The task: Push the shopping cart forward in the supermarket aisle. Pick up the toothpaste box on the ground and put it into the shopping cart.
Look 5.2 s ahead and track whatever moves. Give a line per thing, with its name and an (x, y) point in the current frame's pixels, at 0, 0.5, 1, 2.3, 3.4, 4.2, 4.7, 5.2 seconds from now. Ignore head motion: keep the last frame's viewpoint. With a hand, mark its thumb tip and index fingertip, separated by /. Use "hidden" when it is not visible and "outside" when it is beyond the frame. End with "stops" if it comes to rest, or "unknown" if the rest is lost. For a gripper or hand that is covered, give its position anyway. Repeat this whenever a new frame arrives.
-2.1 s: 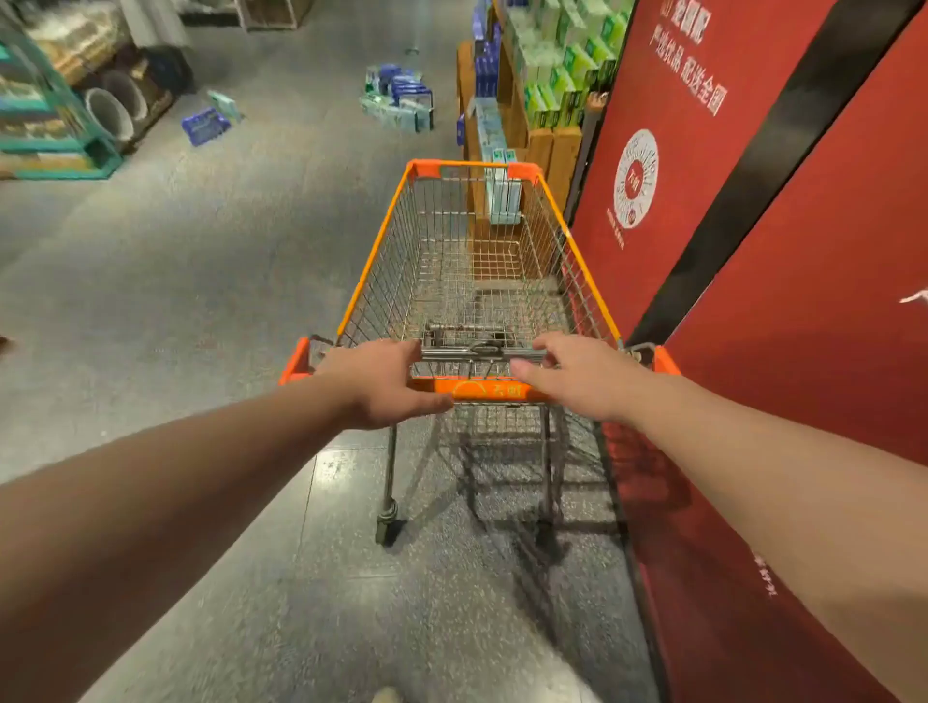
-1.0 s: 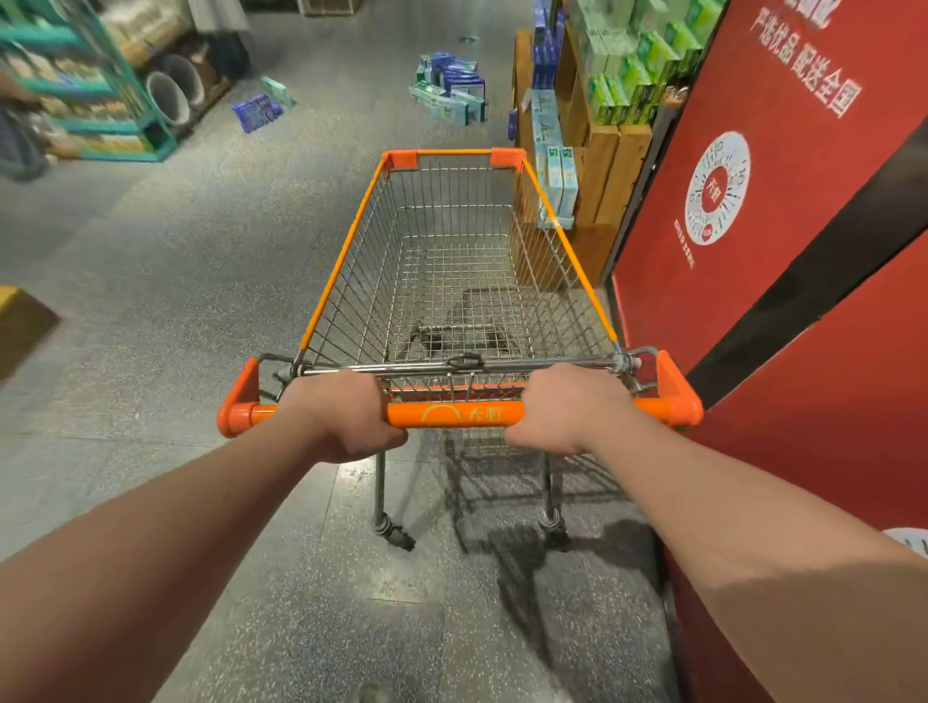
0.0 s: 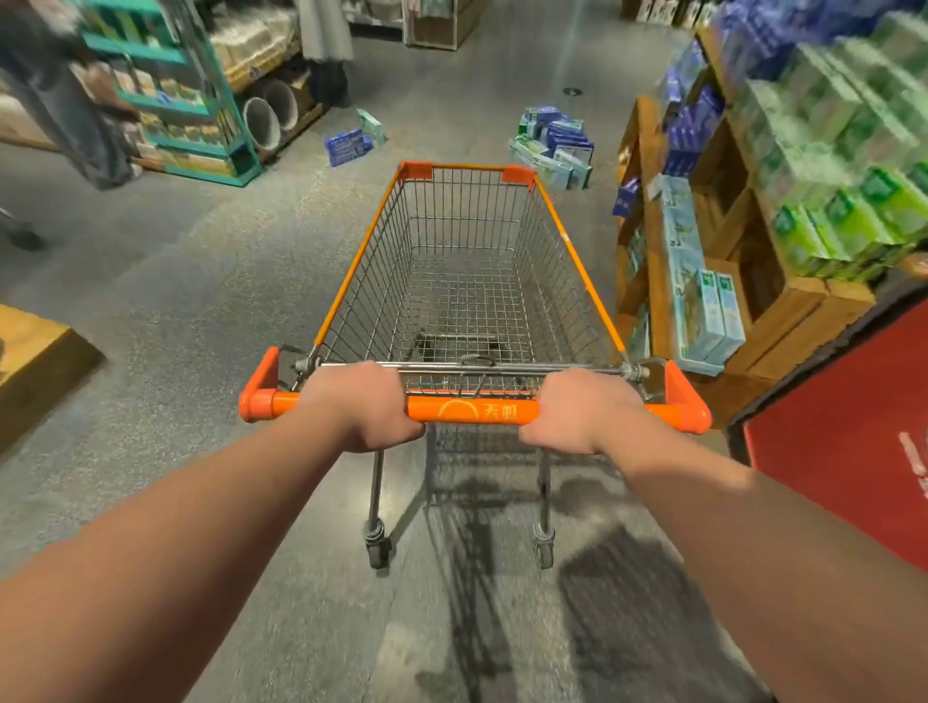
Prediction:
orange-trimmed wire shopping cart: (465, 310) (446, 143) (428, 57) outside outside (479, 104) stops
left hand: (421, 420)/(385, 412) (415, 219)/(391, 224) (406, 114)/(386, 117) outside outside outside (555, 19)/(551, 25) (546, 82)/(544, 83)
right hand: (525, 428)/(554, 423) (484, 224)/(503, 224) (452, 112)/(466, 114) outside outside outside (567, 10)/(574, 20) (552, 81)/(557, 88)

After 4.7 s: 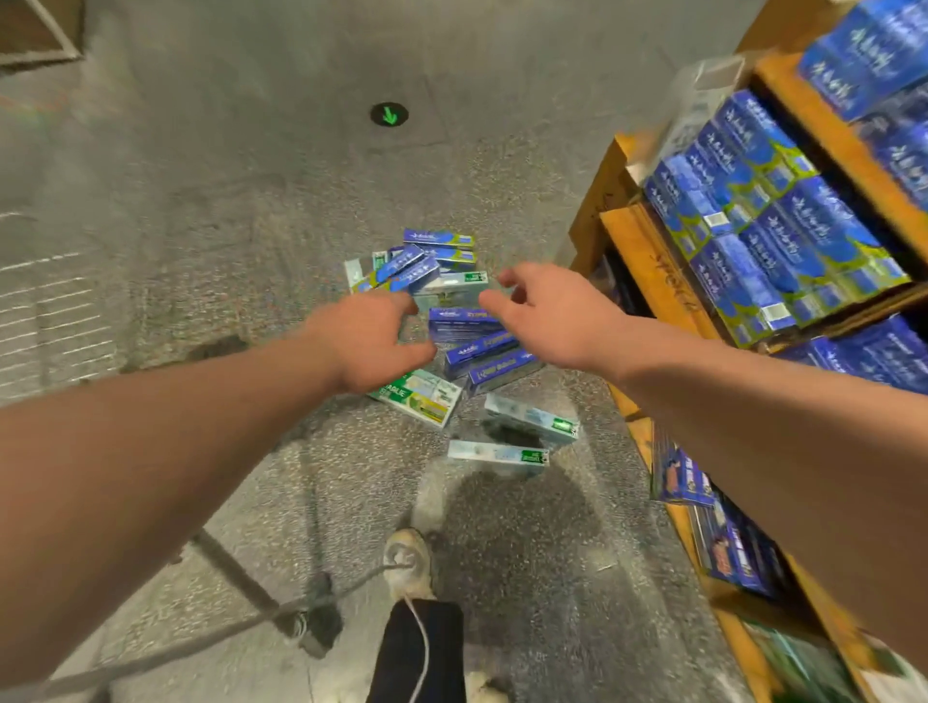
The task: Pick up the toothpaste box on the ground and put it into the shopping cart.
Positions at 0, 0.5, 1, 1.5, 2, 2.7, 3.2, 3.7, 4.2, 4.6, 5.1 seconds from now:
green Darlie toothpaste boxes: (418, 394) (418, 394) (411, 396) (410, 407) (403, 410) (400, 404) (404, 403) (402, 404) (341, 342) outside hidden
left hand: (443, 346)/(412, 311) (421, 345)/(409, 325) (400, 384)/(402, 352) (391, 393)/(405, 377) (388, 402)/(395, 382) (392, 420)/(383, 382) (391, 422)/(391, 384) (396, 421)/(386, 393) (332, 370)/(309, 326) outside unknown
right hand: (481, 290)/(503, 280) (436, 333)/(447, 323) (426, 390)/(434, 377) (422, 410)/(427, 379) (416, 413)/(426, 387) (415, 416)/(412, 375) (418, 419)/(409, 380) (419, 418)/(407, 381) (366, 353)/(346, 305) (113, 115)/outside unknown

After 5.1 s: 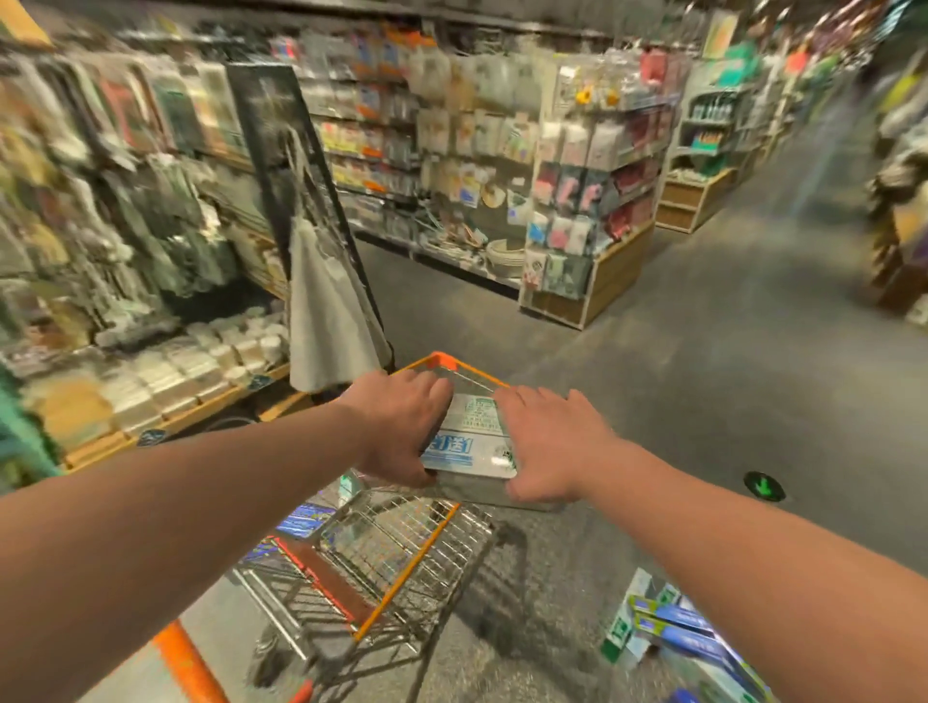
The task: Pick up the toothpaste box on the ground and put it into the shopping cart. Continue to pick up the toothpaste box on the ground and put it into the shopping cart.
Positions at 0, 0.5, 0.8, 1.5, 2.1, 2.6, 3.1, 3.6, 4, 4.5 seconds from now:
green Darlie toothpaste boxes: (471, 438) (340, 444) (341, 457) (368, 537) (367, 564) (361, 552) (360, 563) (360, 563) hidden hidden
left hand: (447, 478)/(442, 401) (321, 466)/(334, 408) (324, 469)/(336, 426) (343, 543)/(368, 510) (344, 565)/(372, 534) (342, 567)/(373, 524) (363, 487)/(400, 439) (475, 604)/(525, 514) outside outside
right hand: (504, 482)/(499, 408) (355, 481)/(371, 411) (382, 492)/(375, 432) (370, 562)/(394, 519) (383, 568)/(396, 545) (353, 563)/(392, 533) (373, 481)/(416, 450) (504, 603)/(579, 541) outside outside

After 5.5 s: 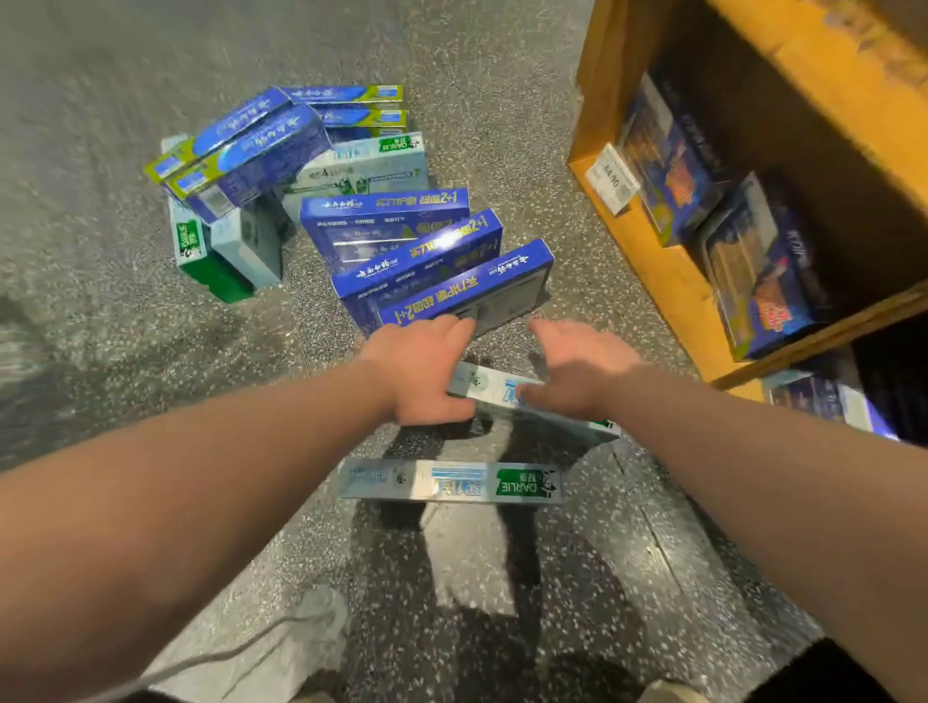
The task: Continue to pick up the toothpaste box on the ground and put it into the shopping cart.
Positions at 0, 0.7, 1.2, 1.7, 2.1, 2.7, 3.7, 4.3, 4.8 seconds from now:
pale blue Darlie toothpaste boxes: (489, 442) (464, 444) (459, 455) (461, 458) (463, 457) (452, 421) hidden hidden hidden
left hand: (479, 406)/(471, 322) (462, 455)/(455, 371) (418, 526)/(436, 410) (422, 502)/(431, 429) (421, 511)/(431, 421) (395, 478)/(388, 386) unknown
right hand: (516, 394)/(533, 336) (488, 429)/(485, 410) (481, 447)/(467, 429) (484, 520)/(465, 404) (494, 509)/(473, 415) (484, 472)/(465, 364) unknown

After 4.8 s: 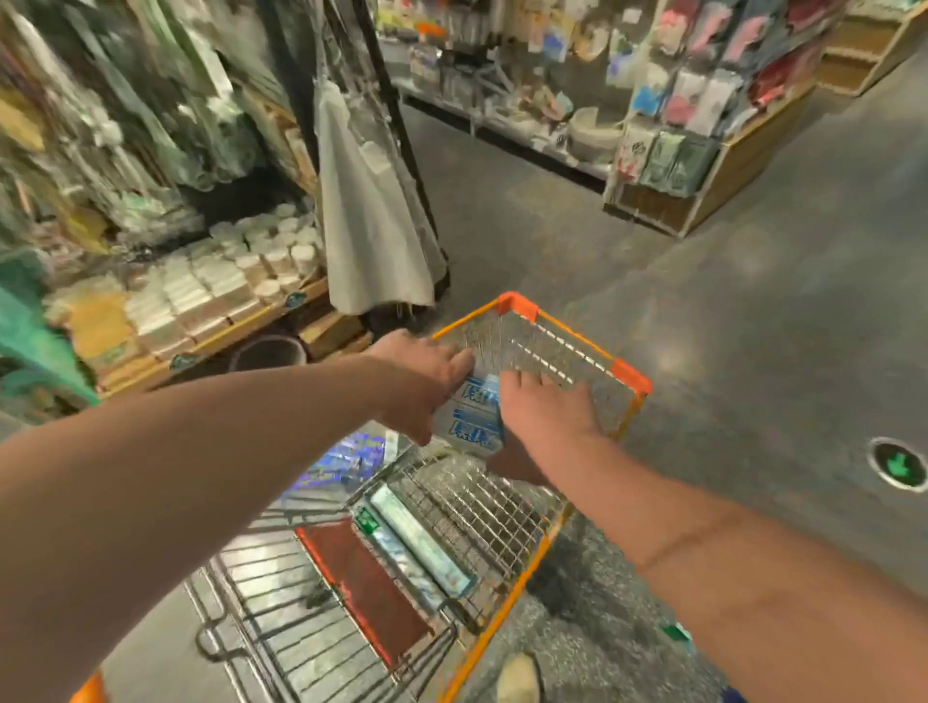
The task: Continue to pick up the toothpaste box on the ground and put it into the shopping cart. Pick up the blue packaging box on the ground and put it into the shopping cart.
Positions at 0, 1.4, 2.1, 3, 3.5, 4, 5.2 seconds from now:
pale blue Darlie toothpaste boxes: (476, 415) (432, 501) (427, 511) (435, 517) (435, 517) hidden hidden
left hand: (431, 439)/(459, 366) (415, 489)/(443, 468) (403, 521)/(440, 479) (404, 481)/(435, 404) outside/(731, 558) outside outside
right hand: (521, 413)/(514, 376) (447, 527)/(462, 490) (438, 525)/(453, 487) (478, 468)/(531, 421) outside outside outside

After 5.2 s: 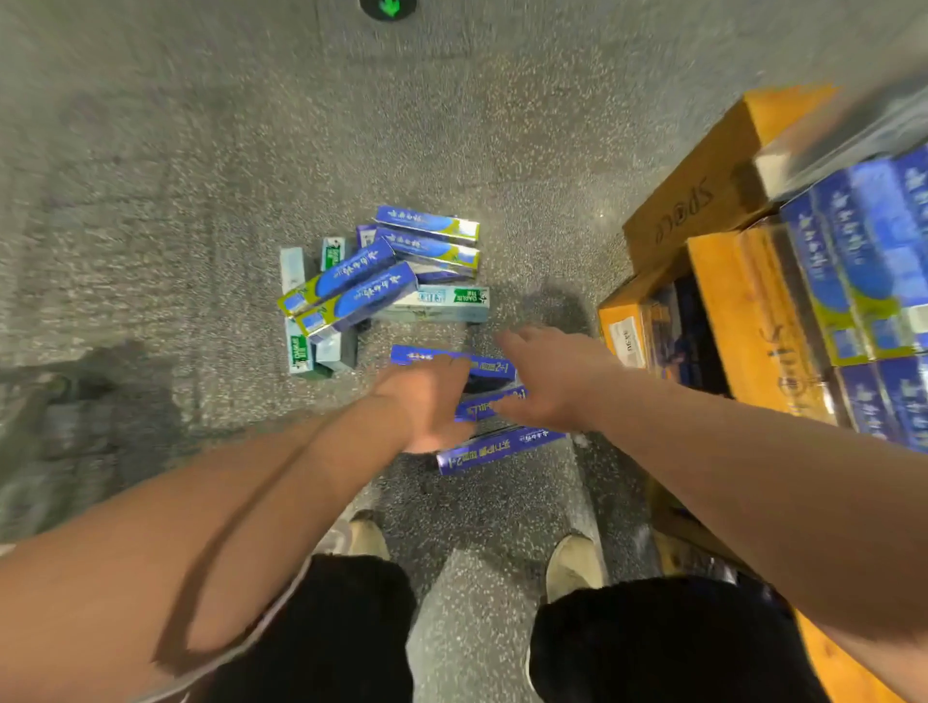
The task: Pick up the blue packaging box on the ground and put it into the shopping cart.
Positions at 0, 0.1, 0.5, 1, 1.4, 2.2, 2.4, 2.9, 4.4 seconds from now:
dark blue toothpaste boxes with gold lettering: (481, 406) (481, 406) (468, 406) (467, 399) (468, 389) (499, 407) (497, 414) (490, 403) (453, 357)
left hand: (473, 423)/(453, 388) (473, 428)/(456, 400) (471, 404)/(463, 372) (461, 432)/(449, 348) (452, 418)/(452, 359) (504, 443)/(493, 390) (493, 477)/(503, 383) (478, 456)/(477, 384) (404, 418)/(403, 282)
right hand: (491, 403)/(498, 335) (491, 408)/(492, 347) (496, 398)/(499, 370) (534, 404)/(505, 348) (524, 395)/(499, 344) (552, 409)/(539, 385) (553, 425)/(537, 380) (524, 452)/(519, 368) (487, 401)/(452, 278)

